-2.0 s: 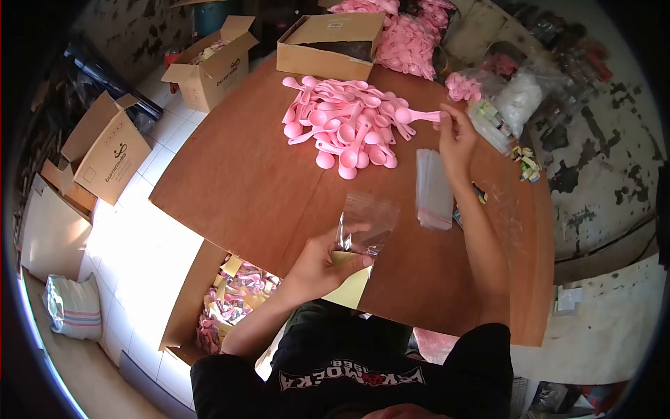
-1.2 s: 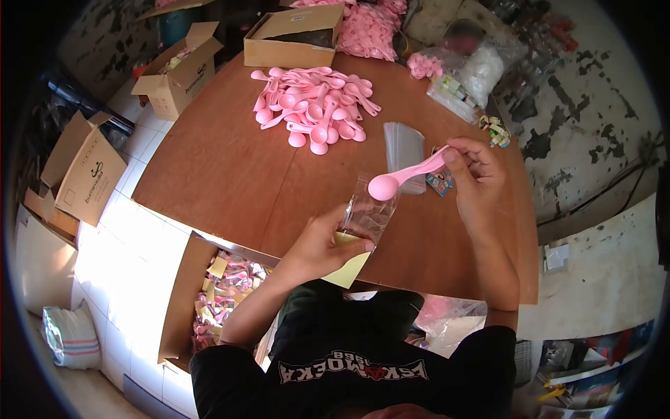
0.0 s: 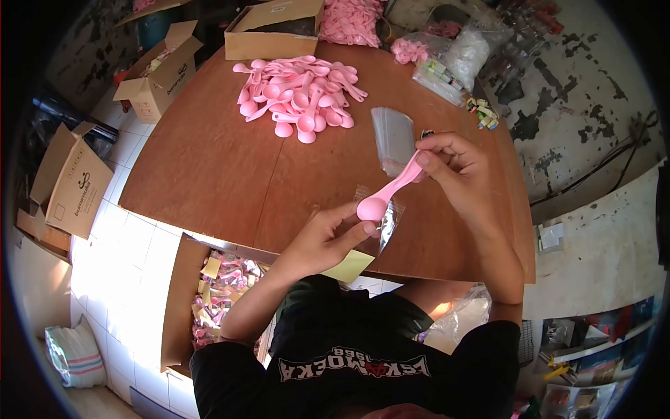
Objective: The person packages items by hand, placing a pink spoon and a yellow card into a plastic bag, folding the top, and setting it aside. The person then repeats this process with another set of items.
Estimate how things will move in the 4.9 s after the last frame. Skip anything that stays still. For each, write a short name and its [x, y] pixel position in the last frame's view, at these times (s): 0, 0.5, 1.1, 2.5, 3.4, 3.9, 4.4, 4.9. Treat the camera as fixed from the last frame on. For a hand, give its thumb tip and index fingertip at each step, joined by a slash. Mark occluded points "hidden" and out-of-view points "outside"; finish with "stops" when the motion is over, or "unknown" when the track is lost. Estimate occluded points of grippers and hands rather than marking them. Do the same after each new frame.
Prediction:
pink plastic spoon: [390, 190] [384, 208] [390, 236] [384, 216] [421, 204] [408, 190] [410, 202] [403, 205]
clear plastic bag: [375, 228] [380, 227] [385, 243] [382, 208] [414, 202] [406, 194] [406, 201] [399, 219]
yellow card: [350, 264] [363, 255] [374, 259] [372, 237] [395, 218] [406, 209] [404, 225] [397, 232]
left hand: [375, 230]/[381, 213] [372, 208]/[385, 199] [392, 208]/[397, 210] [363, 191]/[376, 181] [392, 209]/[372, 152] [403, 202]/[394, 159] [397, 190]/[397, 175] [384, 191]/[386, 183]
right hand: [421, 156]/[417, 146] [399, 183]/[400, 177] [404, 224]/[398, 219] [526, 157]/[520, 152] [431, 183]/[433, 177] [434, 166]/[427, 159] [419, 193]/[409, 188] [418, 199]/[411, 191]

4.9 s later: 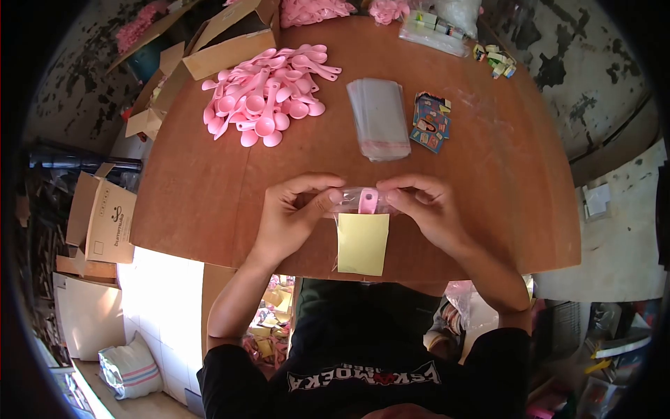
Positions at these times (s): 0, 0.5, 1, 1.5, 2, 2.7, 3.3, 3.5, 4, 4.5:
pink plastic spoon: [367, 206] [367, 208] [343, 262] hidden hidden hidden hidden hidden hidden hidden
clear plastic bag: [363, 226] [363, 227] [335, 278] hidden hidden hidden hidden hidden hidden hidden
yellow card: [362, 243] [362, 241] [330, 289] hidden hidden hidden hidden hidden hidden hidden
clear plastic bag: hidden hidden hidden [371, 119] [354, 130] [322, 196] [342, 166] [356, 196] [365, 216] [328, 219]
yellow card: hidden hidden hidden hidden hidden [426, 116] [429, 132] [389, 146] [367, 226] [324, 228]
left hand: [335, 194]/[340, 182] [332, 198]/[341, 193] [323, 287]/[324, 249] [277, 335]/[278, 307] [323, 183]/[337, 158] [320, 194]/[323, 181] [334, 185]/[342, 179] [354, 195]/[360, 192] [372, 218]/[377, 204] [351, 221]/[339, 175]
right hand: [388, 194]/[378, 185] [394, 206]/[381, 200] [374, 259]/[363, 231] [391, 128]/[390, 122] [376, 152]/[378, 148] [428, 139]/[432, 121] [470, 135]/[471, 126] [435, 140]/[437, 132] [397, 213]/[390, 198] [361, 219]/[344, 201]

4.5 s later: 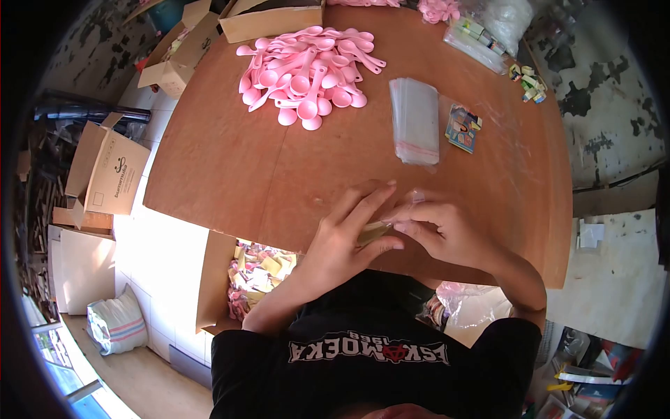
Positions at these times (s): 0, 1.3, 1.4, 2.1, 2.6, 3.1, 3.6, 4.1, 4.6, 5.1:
pink plastic spoon: [312, 96] [318, 70] [338, 68] [433, 189] [432, 189] [423, 198] [419, 231] [435, 259] [431, 246] [439, 226]
clear plastic bag: [379, 226] [338, 208] [338, 208] [406, 220] [411, 216] [408, 205] [423, 240] [440, 264] [441, 240] [446, 222]
yellow card: [372, 231] [334, 242] [334, 241] [391, 241] [401, 236] [405, 234] [408, 261] [418, 269] [428, 275] [435, 249]
left hand: [396, 230]/[397, 192] [345, 224]/[341, 199] [348, 224]/[343, 201] [407, 230]/[409, 199] [417, 217]/[416, 203] [412, 210]/[416, 187] [415, 232]/[419, 214] [425, 260]/[436, 247] [427, 244]/[434, 210] [436, 222]/[436, 181]
right hand: [402, 228]/[390, 209] [331, 72]/[325, 60] [348, 87]/[339, 80] [456, 188]/[448, 176] [441, 187]/[445, 162] [437, 193]/[445, 182] [435, 212]/[442, 198] [466, 239]/[465, 234] [551, 180]/[546, 179] [470, 235]/[474, 204]

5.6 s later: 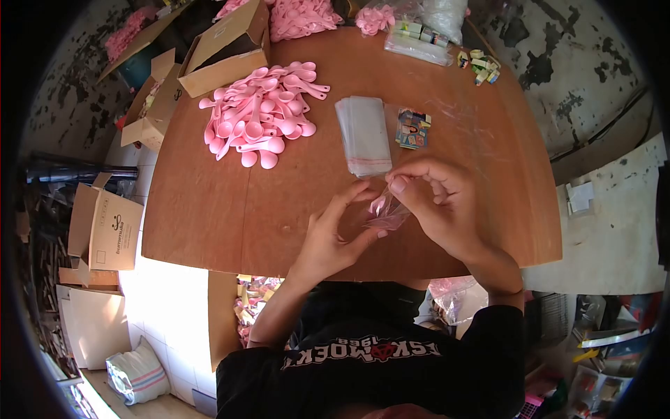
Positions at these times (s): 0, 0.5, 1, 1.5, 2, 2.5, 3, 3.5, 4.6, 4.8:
pink plastic spoon: [383, 219] [368, 208] [359, 213] [353, 215] [353, 220] [350, 222] hidden hidden hidden hidden
clear plastic bag: [385, 211] [370, 203] [360, 207] [357, 232] [356, 242] [354, 243] [274, 325] hidden hidden hidden
yellow card: [377, 242] [371, 233] [361, 232] [359, 249] [358, 256] [355, 256] [280, 325] hidden hidden hidden
left hand: [379, 232]/[366, 180] [369, 227]/[356, 184] [339, 210]/[343, 198] [331, 206]/[334, 197] [328, 216]/[337, 207] [330, 222]/[334, 215] [270, 318]/[265, 299] [291, 327]/[296, 308] [354, 175]/[361, 166] [349, 166]/[351, 160]
right hand: [393, 187]/[390, 179] [382, 203]/[375, 191] [373, 204]/[366, 200] [377, 203]/[370, 192] [384, 215]/[373, 211] [382, 222]/[371, 218] [371, 237]/[360, 201] [376, 176]/[377, 166] [379, 187]/[375, 180] [404, 157]/[403, 144]

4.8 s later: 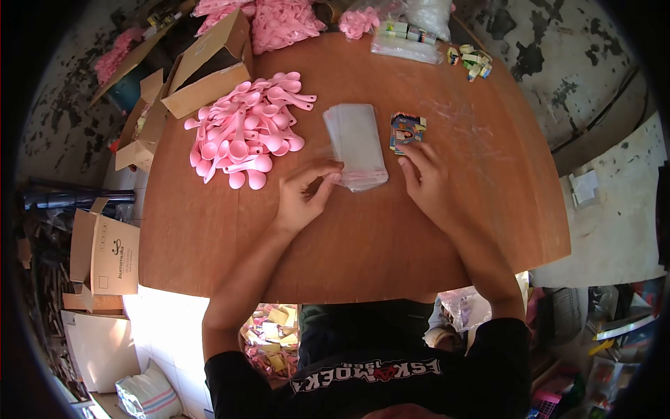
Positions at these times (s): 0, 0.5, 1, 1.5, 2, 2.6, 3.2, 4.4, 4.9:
clear plastic bag: [357, 152] [323, 152] [354, 194] [358, 203] [350, 216] [349, 231] [349, 247] [338, 238] [342, 235]
yellow card: [407, 133] [406, 133] [392, 157] [357, 203] [347, 222] [342, 236] [336, 258] [330, 252] [335, 246]
pink plastic spoon: hidden hidden hidden hidden hidden hidden hidden [291, 100] [377, 126]
left hand: [341, 181]/[343, 174] [311, 160]/[318, 155] [340, 191]/[344, 185] [353, 203]/[356, 196] [355, 205]/[360, 194] [359, 208]/[366, 196] [374, 212]/[382, 199] [348, 223]/[352, 202] [347, 220]/[353, 201]
right hand: [400, 166]/[398, 152] [415, 152]/[414, 144] [425, 159]/[420, 148] [385, 190]/[385, 182] [371, 215]/[364, 203] [372, 224]/[364, 210] [378, 235]/[372, 226] [312, 115]/[313, 106] [406, 112]/[395, 111]

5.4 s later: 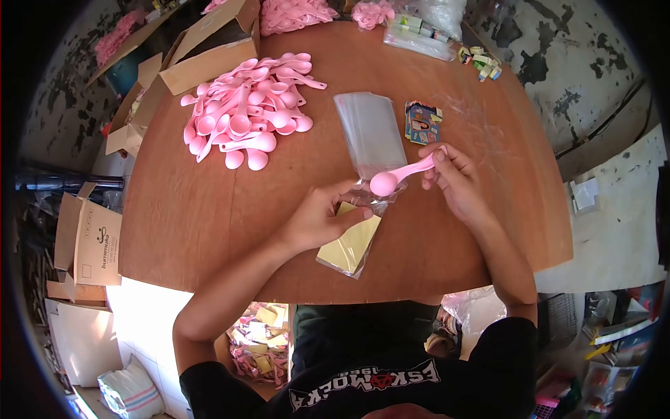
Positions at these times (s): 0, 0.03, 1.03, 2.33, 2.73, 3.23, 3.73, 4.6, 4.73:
clear plastic bag: [356, 229] [357, 230] [382, 145] [397, 145] [394, 76] [410, 98] [411, 68] [425, 95] [431, 96]
yellow card: [350, 240] [350, 241] [374, 177] [365, 181] [363, 136] [390, 142] [420, 95] [424, 118] [430, 122]
pink plastic spoon: [403, 173] [400, 177] [405, 108] [422, 104] [394, 37] [419, 74] [407, 63] stops
left hand: [370, 213]/[376, 191] [371, 214]/[377, 191] [387, 134]/[389, 113] [418, 100]/[450, 68] [388, 34]/outside [428, 67]/[417, 17] [427, 76]/outside [396, 39]/[394, 28] [397, 38]/[397, 26]
right hand: [440, 150]/[422, 153] [437, 151]/[419, 156] [422, 85]/[434, 65] [498, 56]/[493, 53] [485, 104]/[484, 105] [469, 59]/[443, 55] [447, 42]/[443, 40] [462, 48]/[448, 34] [473, 49]/[455, 33]

